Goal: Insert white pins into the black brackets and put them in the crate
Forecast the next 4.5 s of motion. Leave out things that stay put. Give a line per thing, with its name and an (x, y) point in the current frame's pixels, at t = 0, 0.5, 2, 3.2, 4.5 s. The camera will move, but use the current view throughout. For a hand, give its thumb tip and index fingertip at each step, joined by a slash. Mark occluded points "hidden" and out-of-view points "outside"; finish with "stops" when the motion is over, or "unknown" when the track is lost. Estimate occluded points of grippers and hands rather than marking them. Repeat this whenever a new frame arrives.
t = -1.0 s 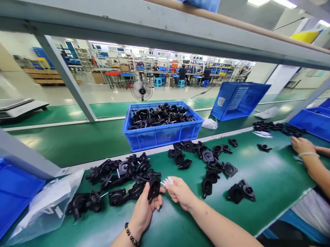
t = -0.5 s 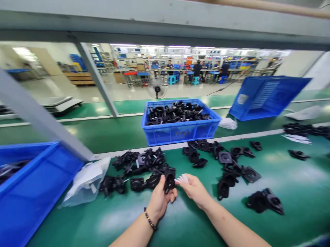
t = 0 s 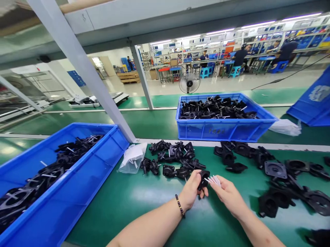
bunch of white pins: (214, 181) (214, 183) (228, 172) (232, 168) (218, 175)
black plastic bracket: (203, 180) (202, 176) (210, 194) (190, 177) (190, 177)
black plastic bracket: (237, 167) (237, 167) (237, 167) (220, 176) (211, 186)
left hand: (199, 173)/(204, 175) (202, 177)/(205, 174) (218, 205)/(215, 186) (209, 183)/(208, 173) (215, 199)/(209, 174)
right hand: (210, 181)/(212, 189) (210, 184)/(214, 192) (224, 171)/(222, 173) (229, 169)/(225, 174) (214, 174)/(214, 181)

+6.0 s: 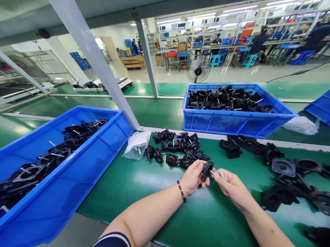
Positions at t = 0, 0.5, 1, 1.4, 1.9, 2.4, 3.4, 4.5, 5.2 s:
bunch of white pins: (221, 175) (222, 176) (221, 177) (237, 168) (239, 165) (237, 165) (234, 165) (247, 166) (235, 174)
black plastic bracket: (207, 171) (207, 172) (208, 173) (209, 172) (217, 183) (221, 194) (216, 191) (191, 166) (191, 166)
black plastic bracket: (271, 200) (271, 200) (271, 200) (271, 200) (271, 200) (271, 200) (271, 200) (271, 200) (223, 186)
left hand: (204, 163)/(207, 165) (207, 165)/(210, 163) (209, 168)/(213, 165) (211, 171)/(209, 164) (216, 186)/(223, 182) (214, 189)/(224, 190) (219, 199)/(220, 187) (221, 194)/(214, 165) (216, 184)/(217, 169)
right hand: (215, 174)/(217, 181) (213, 175)/(217, 183) (214, 176)/(217, 184) (227, 166)/(225, 169) (233, 162)/(230, 166) (232, 163)/(228, 166) (231, 162)/(227, 165) (243, 165)/(236, 166) (231, 174)/(229, 182)

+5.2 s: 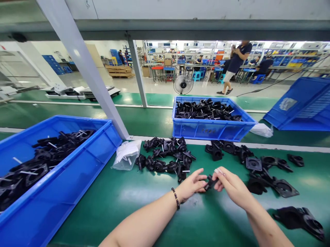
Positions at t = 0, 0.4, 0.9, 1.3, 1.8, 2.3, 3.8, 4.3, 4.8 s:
bunch of white pins: (219, 172) (218, 169) (215, 174) (210, 175) (211, 176) (209, 177) (217, 169) stops
black plastic bracket: (211, 183) (200, 175) (201, 170) (203, 172) (202, 169) (202, 172) (204, 187) (204, 189) (206, 190)
left hand: (206, 183)/(205, 171) (196, 169)/(205, 173) (195, 168)/(202, 170) (198, 172)/(203, 171) (204, 178)/(202, 170) (208, 185)/(202, 170) (212, 200)/(206, 179) (213, 203)/(204, 189) (211, 199)/(208, 181)
right hand: (216, 173)/(215, 181) (214, 168)/(210, 170) (209, 174)/(211, 180) (204, 174)/(206, 184) (204, 176)/(205, 182) (205, 176)/(207, 183) (212, 169)/(210, 169) (212, 170)/(210, 170) unknown

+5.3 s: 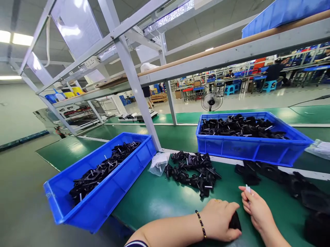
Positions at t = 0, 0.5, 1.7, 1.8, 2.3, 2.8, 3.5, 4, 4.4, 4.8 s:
bunch of white pins: (248, 189) (247, 189) (243, 186) (243, 186) (239, 187) (235, 187) (240, 189) (238, 190) (246, 189) hidden
black plastic bracket: (235, 221) (215, 204) (221, 189) (220, 188) (220, 189) (220, 189) (221, 188) (223, 190) hidden hidden
left hand: (244, 238)/(237, 209) (224, 210)/(220, 186) (221, 190)/(222, 179) (221, 190)/(222, 179) (222, 191)/(222, 180) (222, 191)/(223, 180) (222, 192)/(223, 180) (226, 198)/(224, 177) (229, 202)/(220, 172) (231, 224)/(230, 185)

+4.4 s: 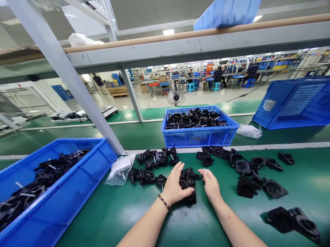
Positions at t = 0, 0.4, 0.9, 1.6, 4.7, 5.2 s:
handful of black brackets: (188, 186) (188, 186) (189, 185) (190, 186) (115, 171) (42, 178)
left hand: (193, 190)/(184, 165) (195, 210)/(192, 174) (194, 210)/(192, 173) (195, 205)/(193, 175) (129, 183)/(119, 162) (52, 175)/(40, 175)
right hand: (203, 171)/(200, 175) (199, 172)/(197, 178) (197, 174)/(195, 179) (196, 175)/(193, 180) unknown

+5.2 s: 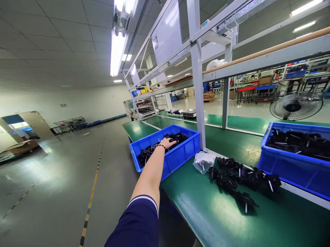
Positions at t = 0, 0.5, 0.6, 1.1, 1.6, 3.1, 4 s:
left hand: (176, 140)/(171, 138) (191, 144)/(189, 139) (205, 155)/(203, 146) (240, 199)/(233, 168) (242, 188)/(238, 171) (249, 184)/(247, 174) (250, 188)/(246, 175)

